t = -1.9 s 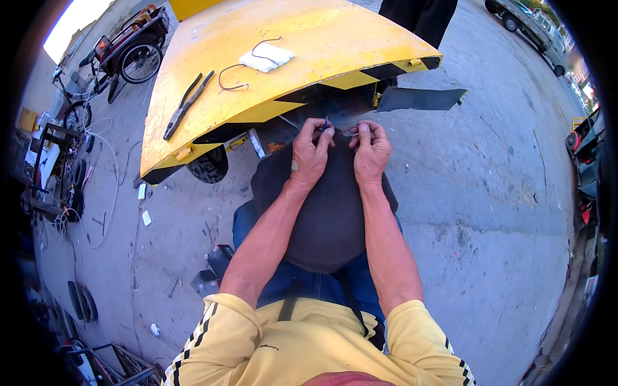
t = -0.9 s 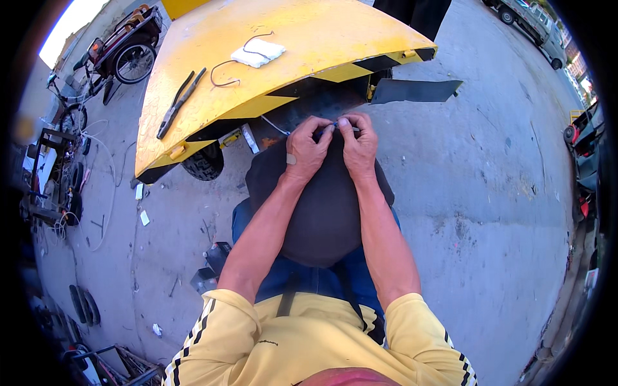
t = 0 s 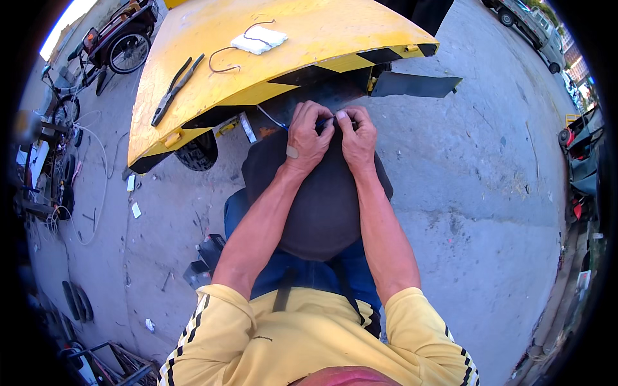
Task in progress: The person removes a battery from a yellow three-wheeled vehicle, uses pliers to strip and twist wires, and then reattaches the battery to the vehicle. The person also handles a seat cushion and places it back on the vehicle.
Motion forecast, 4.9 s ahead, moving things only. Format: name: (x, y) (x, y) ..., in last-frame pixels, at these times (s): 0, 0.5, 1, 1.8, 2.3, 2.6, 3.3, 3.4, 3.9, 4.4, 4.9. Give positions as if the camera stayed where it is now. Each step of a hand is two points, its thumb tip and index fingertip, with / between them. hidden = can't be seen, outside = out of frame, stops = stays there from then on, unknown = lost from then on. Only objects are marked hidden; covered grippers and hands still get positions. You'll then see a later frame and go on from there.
grey cable with blue and brown wires: (326, 119) (325, 119) (323, 116) (319, 113) (324, 117) (324, 116) (329, 121) (329, 118) (335, 119) (246, 158) (224, 143)
left hand: (329, 120)/(326, 116) (328, 118)/(326, 114) (325, 113)/(322, 110) (316, 107)/(313, 104) (330, 117)/(325, 112) (327, 115)/(322, 112) (334, 122)/(332, 115) (334, 123)/(331, 109) (324, 125)/(329, 115) (245, 159)/(248, 151) (210, 157)/(212, 149)
right hand: (341, 113)/(340, 116) (339, 115)/(339, 116) (360, 111)/(358, 107) (340, 118)/(340, 112) (346, 111)/(345, 105) (337, 115)/(336, 110) (349, 111)/(348, 113) (360, 108)/(356, 109) (368, 106)/(359, 108) (356, 104)/(348, 114) (355, 104)/(348, 114)

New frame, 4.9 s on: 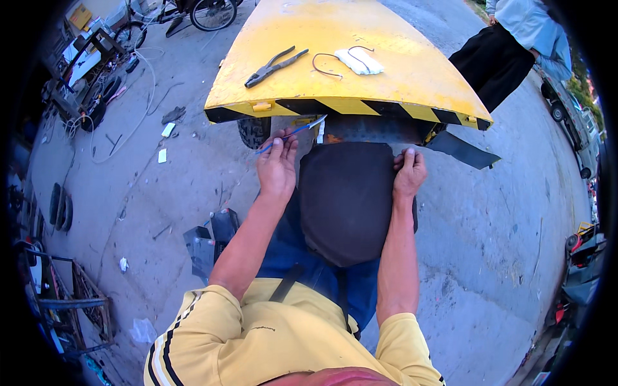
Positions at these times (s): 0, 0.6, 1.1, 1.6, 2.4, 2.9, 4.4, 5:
grey cable with blue and brown wires: (293, 132) (301, 117) (303, 119) (309, 121) (299, 124) (290, 119) (299, 118) (297, 119)
left hand: (276, 138)/(280, 132) (277, 106)/(281, 102) (293, 100)/(295, 98) (298, 93)/(305, 91) (287, 131)/(287, 125) (289, 126)/(283, 118) (297, 128)/(289, 122) (290, 125)/(284, 115)
right hand: (411, 147)/(402, 153) (410, 147)/(401, 153) (410, 147)/(401, 153) (410, 148)/(402, 153) (394, 145)/(389, 151) stops

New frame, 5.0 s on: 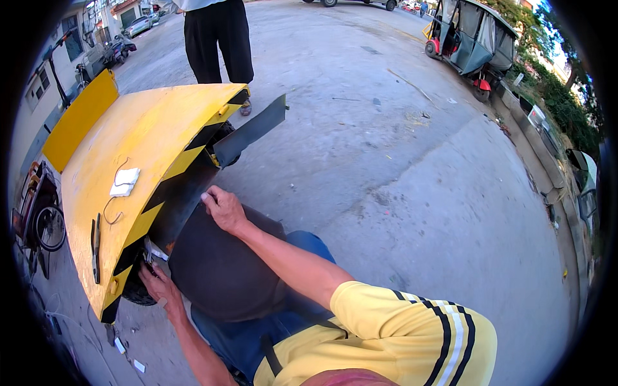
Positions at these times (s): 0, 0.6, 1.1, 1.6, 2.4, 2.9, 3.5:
left hand: (149, 264)/(142, 261) (142, 255)/(146, 254) (143, 251)/(148, 251) (147, 252)/(149, 251) (155, 261)/(155, 256) (148, 251)/(151, 251) (150, 254)/(151, 252)

